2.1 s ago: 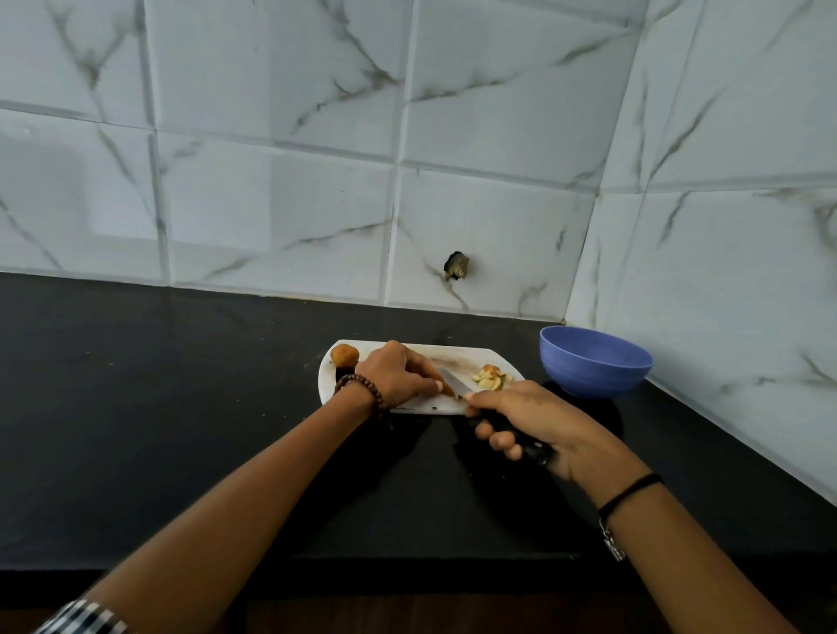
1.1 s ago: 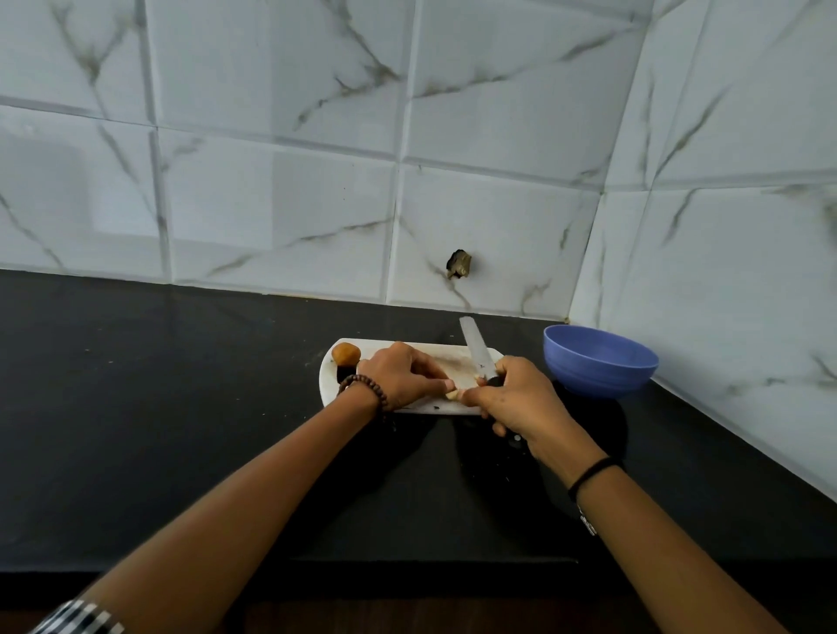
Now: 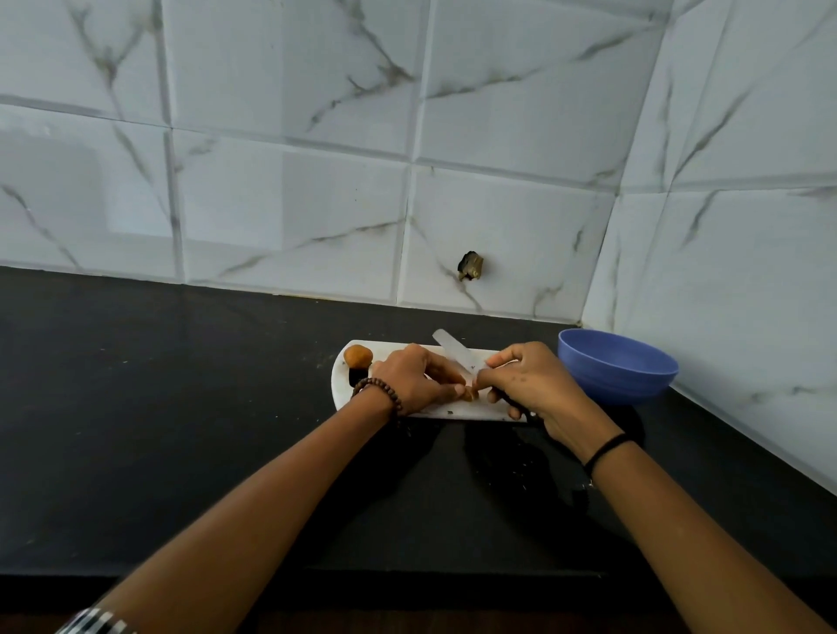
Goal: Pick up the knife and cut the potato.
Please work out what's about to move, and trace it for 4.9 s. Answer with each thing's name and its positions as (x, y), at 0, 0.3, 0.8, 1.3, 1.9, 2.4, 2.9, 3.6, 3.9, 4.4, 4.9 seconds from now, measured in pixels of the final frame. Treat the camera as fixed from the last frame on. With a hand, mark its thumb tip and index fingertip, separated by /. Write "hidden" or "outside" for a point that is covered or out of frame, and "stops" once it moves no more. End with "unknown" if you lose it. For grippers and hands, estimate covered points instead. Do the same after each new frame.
black-handled kitchen knife: (484, 374) (489, 368) (489, 373) (505, 369) (498, 395) (495, 412) (517, 401) (490, 402) (486, 407) (507, 426) (495, 423)
left hand: (467, 387)/(464, 388) (467, 387)/(469, 384) (462, 383)/(465, 382) (474, 388)/(467, 385) (469, 385)/(465, 383) (471, 385)/(464, 383) (476, 388)/(462, 386) (470, 390)/(461, 391) (468, 389)/(459, 386) (466, 387)/(461, 389) (426, 353)/(431, 353)
right hand: (475, 385)/(481, 373) (474, 387)/(485, 368) (462, 401)/(480, 374) (492, 371)/(501, 367) (493, 390)/(493, 387) (486, 417)/(489, 415) (509, 393)/(505, 380) (486, 409)/(491, 396) (479, 420)/(482, 409) (503, 429)/(497, 416) (483, 417)/(478, 384)

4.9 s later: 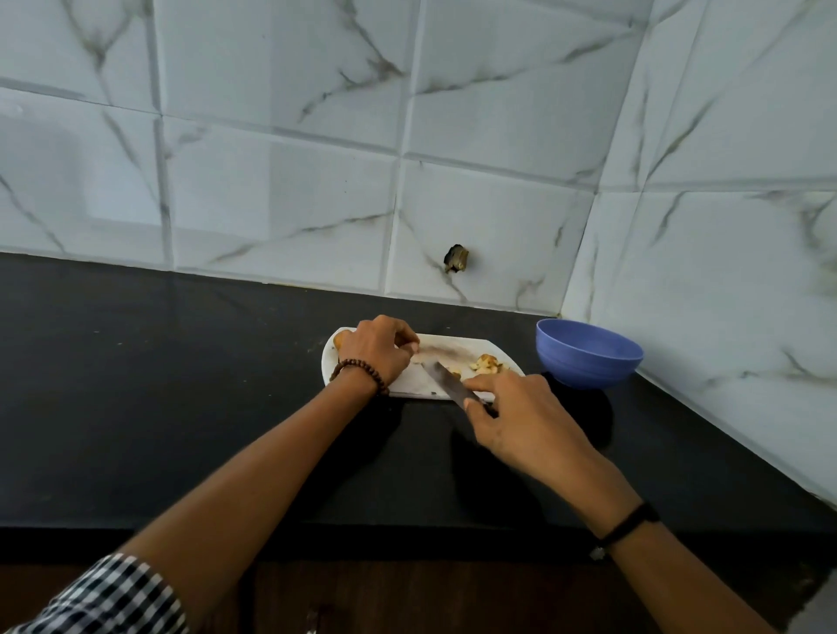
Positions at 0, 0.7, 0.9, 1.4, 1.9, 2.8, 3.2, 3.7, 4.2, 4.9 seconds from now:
black-handled kitchen knife: (473, 401) (491, 381) (486, 378) (462, 386) (500, 383) (474, 379) (452, 370) (458, 390) (498, 404) (446, 352)
cut potato piece: hidden (411, 344) (407, 346) (397, 330) (438, 365) (438, 370) (437, 371) (434, 368) (439, 367) (428, 356)
left hand: (412, 339)/(417, 340) (400, 335)/(416, 318) (406, 340)/(414, 328) (395, 322)/(390, 323) (440, 375)/(436, 355) (440, 369)/(434, 365) (437, 369)/(435, 364) (434, 365)/(431, 364) (439, 366)/(441, 361) (425, 349)/(420, 350)
right hand: (463, 396)/(460, 367) (483, 372)/(484, 347) (477, 371)/(477, 346) (453, 380)/(447, 362) (494, 379)/(493, 351) (463, 374)/(463, 349) (453, 369)/(458, 366) (454, 388)/(458, 378) (491, 407)/(482, 384) (437, 363)/(456, 366)

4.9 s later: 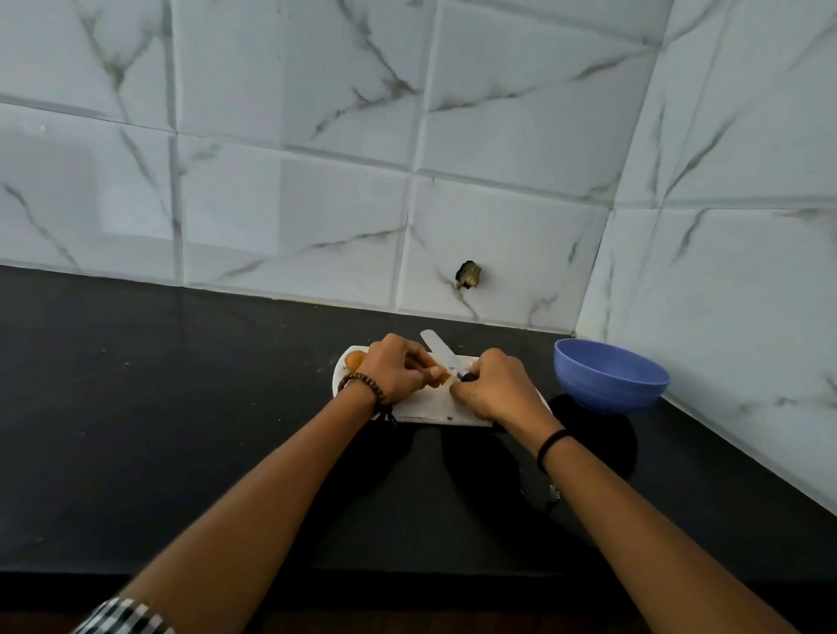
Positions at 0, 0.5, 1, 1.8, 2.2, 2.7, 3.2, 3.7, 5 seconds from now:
black-handled kitchen knife: (463, 374) (511, 385) (515, 413) (503, 436) (527, 423) (522, 427) (528, 428) (503, 411) (495, 405)
cut potato piece: (445, 379) (474, 398) (477, 398) (479, 398) (483, 401) (483, 401) hidden hidden hidden
left hand: (440, 371)/(435, 371) (477, 394)/(469, 393) (479, 385)/(470, 381) (480, 388)/(473, 387) (467, 386)/(471, 386) (457, 372)/(465, 373) (444, 375)/(453, 364) (460, 397)/(462, 381) (463, 390)/(455, 388)
right hand: (453, 386)/(474, 389) (502, 386)/(504, 399) (502, 408)/(505, 386) (491, 433)/(503, 438) (515, 424)/(522, 401) (505, 427)/(512, 392) (515, 429)/(519, 398) (490, 405)/(494, 378) (488, 404)/(488, 381)

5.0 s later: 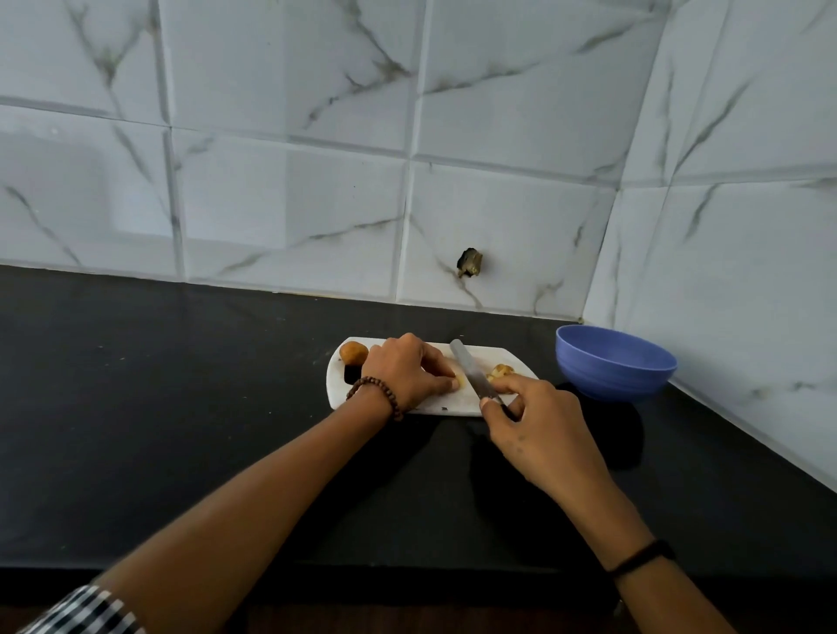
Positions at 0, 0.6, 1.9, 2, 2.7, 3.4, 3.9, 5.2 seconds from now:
black-handled kitchen knife: (489, 395) (476, 393) (513, 390) (513, 391) (490, 366) (498, 366) (501, 372) (511, 409)
cut potato piece: (455, 382) (452, 382) (454, 380) (454, 380) (441, 377) (444, 373) (449, 377) (477, 388)
left hand: (459, 379)/(451, 378) (452, 377)/(450, 378) (457, 376)/(464, 371) (464, 379)/(461, 374) (441, 367)/(450, 361) (454, 367)/(455, 362) (456, 361)/(454, 359) (481, 387)/(476, 379)
right hand: (481, 393)/(483, 370) (469, 401)/(480, 393) (501, 383)/(504, 397) (500, 382)/(503, 392) (475, 376)/(482, 365) (476, 372)/(485, 359) (479, 375)/(492, 365) (495, 407)/(503, 407)

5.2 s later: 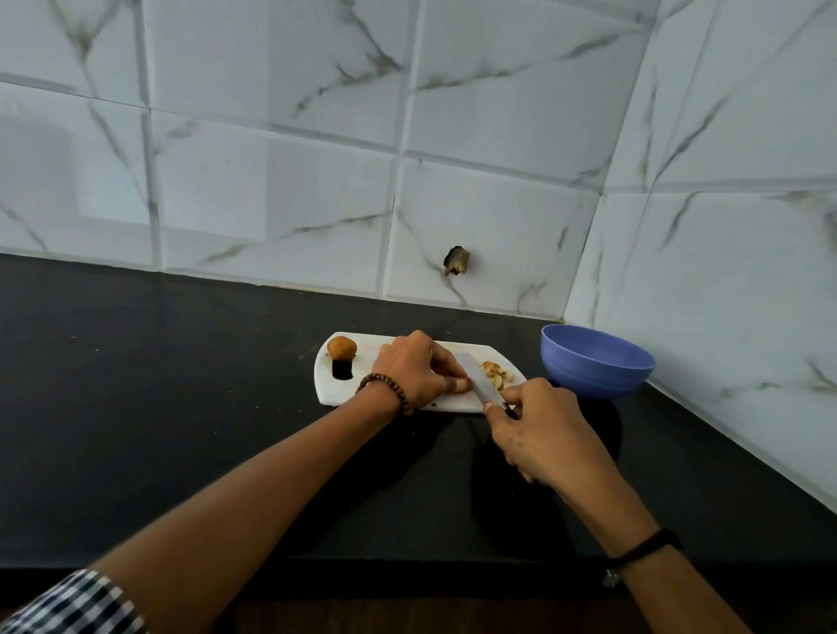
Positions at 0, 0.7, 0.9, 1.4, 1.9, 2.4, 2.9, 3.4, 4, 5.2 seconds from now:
black-handled kitchen knife: (500, 405) (483, 422) (488, 427) (511, 410) (517, 414) (513, 410) (509, 410) (502, 413) (497, 415) (516, 434)
cut potato piece: (467, 384) (466, 383) (463, 384) (471, 387) (467, 378) (465, 378) (462, 378) (440, 359) (442, 381) (443, 381)
left hand: (469, 383)/(464, 375) (465, 381)/(462, 378) (463, 378)/(461, 377) (449, 361)/(459, 348) (460, 372)/(456, 355) (462, 375)/(454, 370) (466, 377)/(461, 369) (447, 363)/(439, 353) (443, 381)/(443, 370) (437, 377)/(442, 368)
right hand: (484, 403)/(491, 403) (471, 421)/(482, 424) (475, 427)/(489, 436) (492, 405)/(494, 396) (499, 414)/(503, 403) (497, 408)/(500, 403) (490, 410)/(496, 407) (489, 415)/(492, 411) (480, 413)/(486, 388) (503, 437)/(497, 423)

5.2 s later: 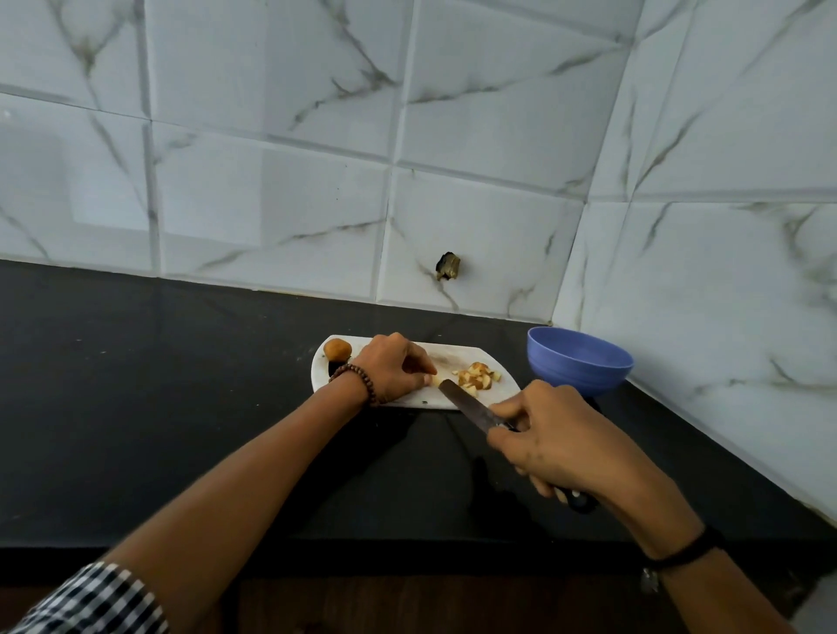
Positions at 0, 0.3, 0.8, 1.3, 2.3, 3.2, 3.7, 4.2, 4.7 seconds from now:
black-handled kitchen knife: (501, 427) (494, 415) (490, 411) (493, 409) (467, 391) (462, 394) (446, 368) (455, 406) (489, 415)
small whole brown potato: (337, 350) (337, 350) hidden hidden (407, 370) (425, 371) stops
left hand: (428, 376)/(433, 368) (421, 368)/(431, 356) (375, 325)/(392, 325) (352, 340)/(342, 346) (414, 387)/(416, 361) (428, 378)/(426, 363) (428, 381)/(428, 364) (428, 381)/(425, 366) (413, 376)/(421, 355)
right hand: (488, 430)/(483, 418) (481, 414)/(477, 379) (477, 408)/(477, 382) (480, 410)/(482, 380) (456, 389)/(461, 364) (450, 388)/(449, 374) (440, 372)/(442, 377) (450, 406)/(461, 410) (475, 415)/(478, 411)

